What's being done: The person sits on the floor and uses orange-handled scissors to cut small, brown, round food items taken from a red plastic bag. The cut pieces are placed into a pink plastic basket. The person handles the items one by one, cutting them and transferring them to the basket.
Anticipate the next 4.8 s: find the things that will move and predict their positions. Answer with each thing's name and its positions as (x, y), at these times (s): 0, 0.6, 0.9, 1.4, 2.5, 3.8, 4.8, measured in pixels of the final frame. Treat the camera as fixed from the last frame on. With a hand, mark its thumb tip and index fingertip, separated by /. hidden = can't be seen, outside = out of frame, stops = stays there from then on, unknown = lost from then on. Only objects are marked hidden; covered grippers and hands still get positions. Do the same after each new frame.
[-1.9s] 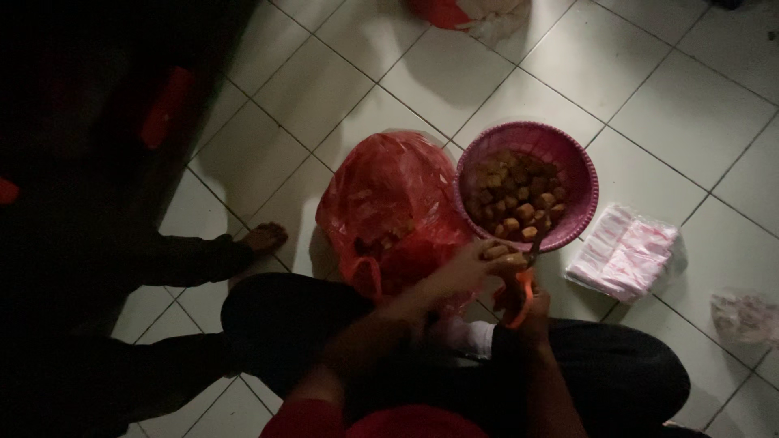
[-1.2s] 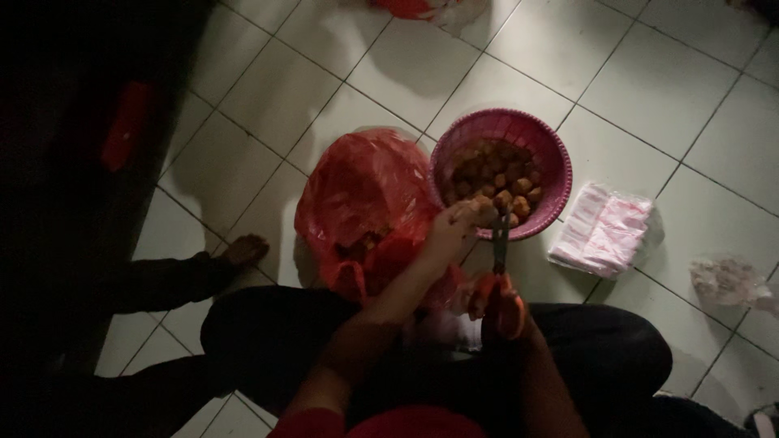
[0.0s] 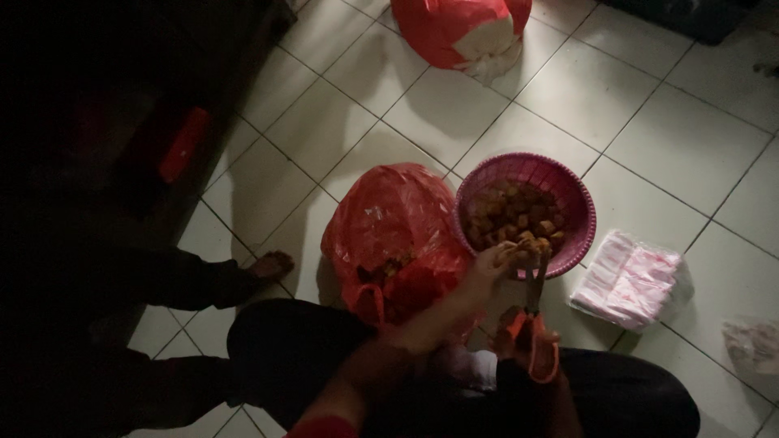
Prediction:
orange-handled scissors: (532, 314) (536, 310) (517, 317) (523, 318) (552, 307) (527, 308) (540, 319)
brown food piece: (533, 247) (513, 225) (508, 228) (514, 268) hidden hidden hidden
brown food piece: hidden hidden hidden hidden hidden (450, 267) (506, 272)
left hand: (518, 251)/(528, 250) (514, 213)/(525, 212) (502, 222)/(513, 218) (510, 262)/(517, 263) (400, 280)/(390, 275) (445, 243)/(454, 260) (506, 268)/(509, 267)
right hand: (544, 314)/(506, 312) (548, 327)/(518, 320) (533, 335)/(503, 330) (544, 335)/(513, 326) (567, 327)/(535, 314) (535, 325)/(509, 321) (539, 338)/(518, 323)

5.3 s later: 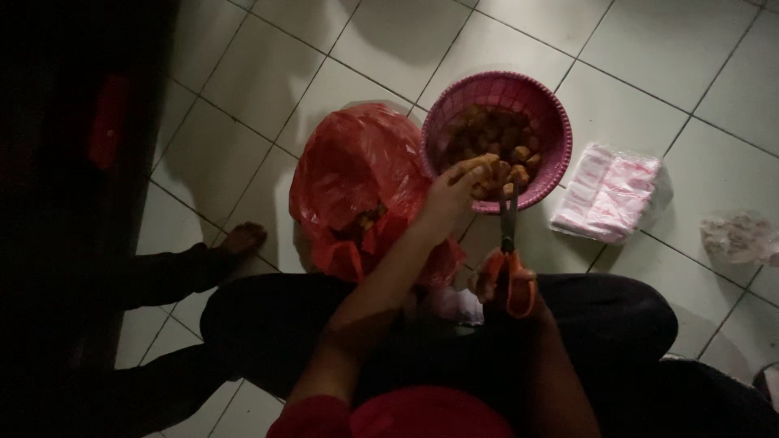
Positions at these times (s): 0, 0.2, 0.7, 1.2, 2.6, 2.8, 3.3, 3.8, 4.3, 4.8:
orange-handled scissors: (508, 249) (501, 252) (512, 252) (537, 235) (543, 237) (553, 237) (542, 239) (542, 238) (541, 236) (502, 250)
brown food piece: (483, 165) (480, 163) (498, 207) (516, 219) (499, 177) hidden hidden hidden hidden hidden
left hand: (478, 168)/(487, 163) (474, 164)/(483, 159) (497, 215)/(503, 208) (521, 211)/(524, 198) (504, 186)/(492, 156) (442, 185)/(426, 163) (372, 244)/(360, 233) (370, 249)/(361, 241) (368, 248)/(362, 242) (437, 210)/(441, 200)
right hand: (532, 268)/(490, 265) (524, 273)/(485, 274) (512, 261)/(491, 258) (531, 237)/(518, 233) (555, 258)/(518, 258) (563, 258)/(524, 256) (561, 259)/(517, 252) (559, 258)/(519, 253) (551, 252)/(515, 247) (512, 266)/(489, 262)

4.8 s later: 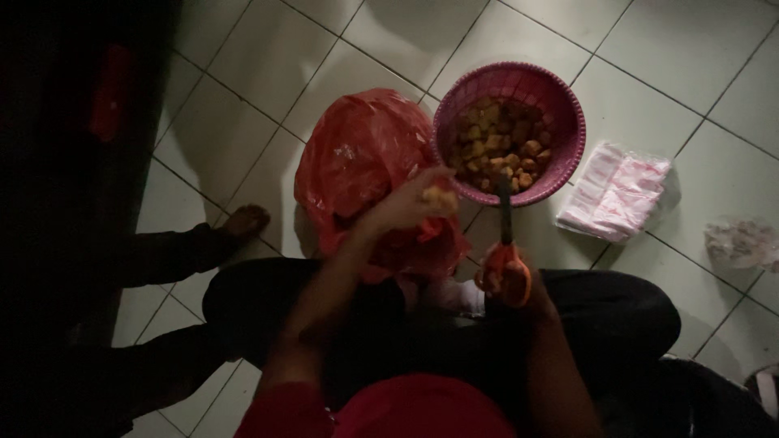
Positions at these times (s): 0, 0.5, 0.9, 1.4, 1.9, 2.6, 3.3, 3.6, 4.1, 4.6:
orange-handled scissors: (506, 246) (497, 256) (500, 255) (523, 246) (509, 253) (547, 241) (532, 244) (525, 242) (523, 236) (513, 232)
brown food piece: (439, 197) (457, 171) (473, 199) (502, 162) (506, 167) hidden hidden hidden hidden hidden
left hand: (443, 203)/(448, 192) (459, 172)/(465, 168) (480, 206)/(491, 202) (499, 153)/(512, 161) (492, 168)/(512, 166) (479, 163)/(488, 152) (390, 211)/(381, 202) (391, 211)/(383, 202) (381, 215)/(374, 206) (371, 217)/(367, 208)
right hand: (516, 262)/(492, 257) (520, 277)/(480, 275) (529, 274)/(490, 269) (541, 271)/(504, 263) (525, 277)/(492, 272) (549, 263)/(519, 255) (534, 263)/(509, 258) (529, 260)/(507, 256) (527, 253)/(503, 249) (518, 248)/(496, 245)

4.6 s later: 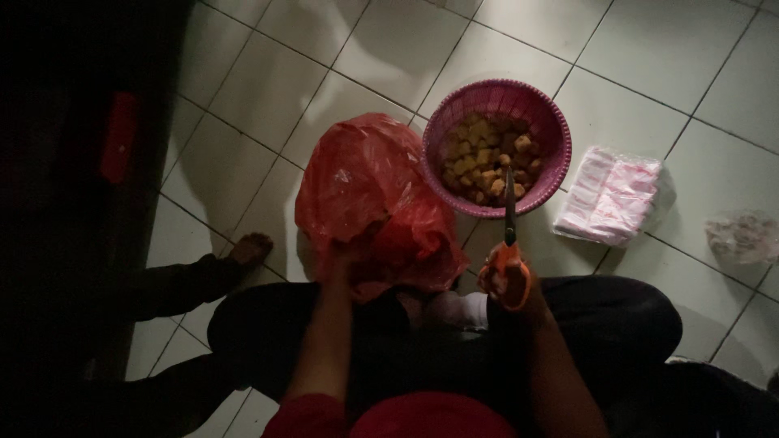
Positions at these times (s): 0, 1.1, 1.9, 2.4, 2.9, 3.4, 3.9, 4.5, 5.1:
orange-handled scissors: (510, 245) (505, 266) (560, 244) (505, 267) (510, 266) (534, 253) (520, 251) (510, 243) (502, 242)
brown food piece: hidden (489, 196) (524, 239) (472, 179) (492, 222) hidden hidden hidden hidden
left hand: (372, 238)/(367, 230) (489, 204)/(492, 181) (523, 232)/(527, 226) (464, 176)/(477, 173) (497, 230)/(501, 228) (484, 168)/(494, 159) (386, 241)/(381, 244) (379, 240)/(372, 240) (379, 233)/(374, 230)
right hand: (516, 260)/(495, 258) (507, 277)/(485, 282) (545, 250)/(534, 246) (538, 286)/(487, 287) (525, 281)/(499, 285) (537, 277)/(515, 265) (525, 273)/(500, 265) (513, 263)/(496, 259) (505, 259)/(485, 262)

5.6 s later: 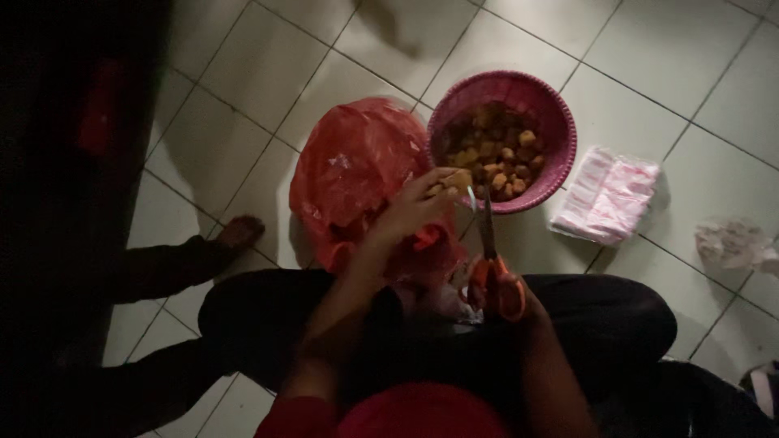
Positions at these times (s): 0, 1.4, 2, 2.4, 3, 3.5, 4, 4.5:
orange-handled scissors: (491, 255) (534, 239) (492, 260) (507, 258) (515, 248) (492, 259) (521, 249) (529, 250)
brown food piece: (456, 181) (510, 234) (468, 175) (496, 212) (492, 192) (476, 177) (456, 203) hidden
left hand: (452, 192)/(460, 175) (505, 229)/(514, 225) (452, 175)/(469, 175) (489, 208)/(500, 212) (480, 184)/(500, 182) (472, 173)/(480, 173) (457, 199)/(459, 198) (389, 181)/(404, 185)
right hand: (504, 276)/(479, 282) (511, 243)/(509, 239) (510, 282)/(473, 276) (518, 284)/(483, 285) (526, 267)/(497, 259) (501, 282)/(476, 278) (521, 275)/(505, 266) (532, 272)/(507, 260)

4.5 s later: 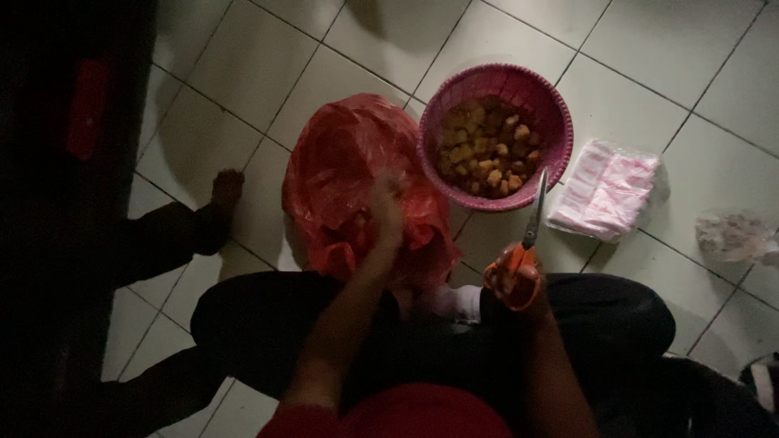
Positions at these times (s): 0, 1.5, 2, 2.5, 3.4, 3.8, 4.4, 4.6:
orange-handled scissors: (527, 246) (517, 234) (515, 229) (496, 225) (495, 250) (512, 242) (538, 228) (511, 235)
brown food piece: hidden hidden hidden hidden (472, 165) (489, 203) (503, 233) (467, 174)
left hand: (384, 177)/(399, 180) (386, 195)/(385, 206) (389, 217)/(385, 223) (376, 206)/(370, 209) (476, 165)/(481, 159) (491, 198)/(497, 192) (498, 215)/(510, 215) (465, 178)/(474, 176)
right hand: (530, 268)/(505, 256) (521, 253)/(497, 253) (518, 246)/(495, 245) (498, 240)/(480, 242) (524, 274)/(471, 270) (528, 262)/(502, 255) (511, 236)/(509, 244) (518, 255)/(488, 254)

